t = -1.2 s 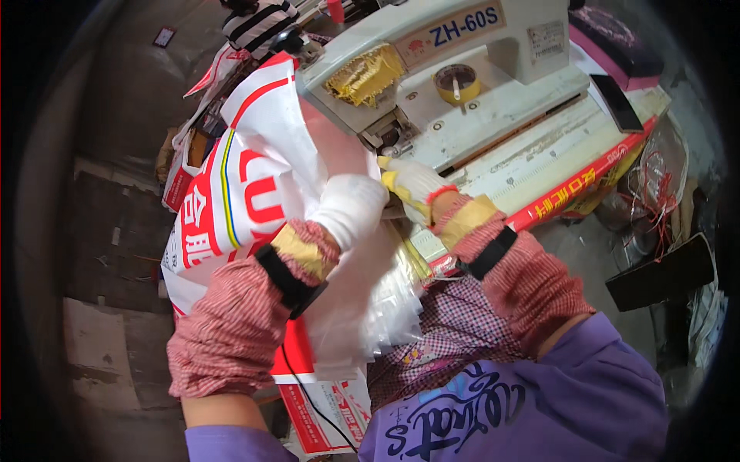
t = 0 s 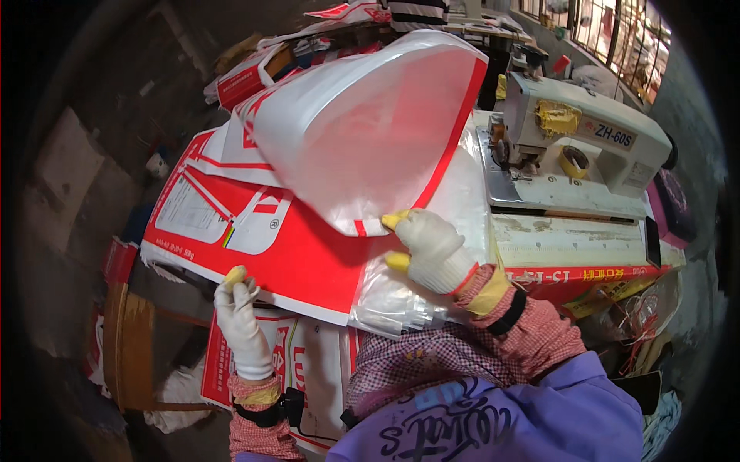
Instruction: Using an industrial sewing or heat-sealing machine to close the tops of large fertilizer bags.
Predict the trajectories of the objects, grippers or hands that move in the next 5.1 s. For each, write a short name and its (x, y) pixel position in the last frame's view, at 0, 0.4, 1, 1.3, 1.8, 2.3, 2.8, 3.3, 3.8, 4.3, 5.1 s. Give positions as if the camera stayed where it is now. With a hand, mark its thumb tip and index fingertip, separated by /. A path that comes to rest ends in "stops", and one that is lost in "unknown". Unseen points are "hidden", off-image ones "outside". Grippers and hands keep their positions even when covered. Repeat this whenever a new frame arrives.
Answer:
white and red LUXI fertilizer bag: (330, 136) (296, 152) (283, 178) (282, 242) (261, 267) (245, 281) (273, 390) (259, 387) (262, 383) (289, 388) (274, 378)
left hand: (235, 284)/(240, 272) (292, 290)/(312, 284) (244, 281)/(258, 271) (230, 388)/(242, 375) (266, 396)/(284, 388) (272, 409)/(280, 410) outside (226, 424)/(232, 418) outside outside (323, 449)/(313, 454)
right hand: (388, 250)/(391, 224) (418, 242)/(422, 238) (384, 268)/(376, 241) (401, 258)/(391, 239) (451, 284)/(440, 268) (444, 243)/(442, 239) (350, 325)/(357, 328) (360, 323)/(362, 324) (370, 316)/(371, 315) (360, 316)/(364, 315) (351, 325)/(353, 329)

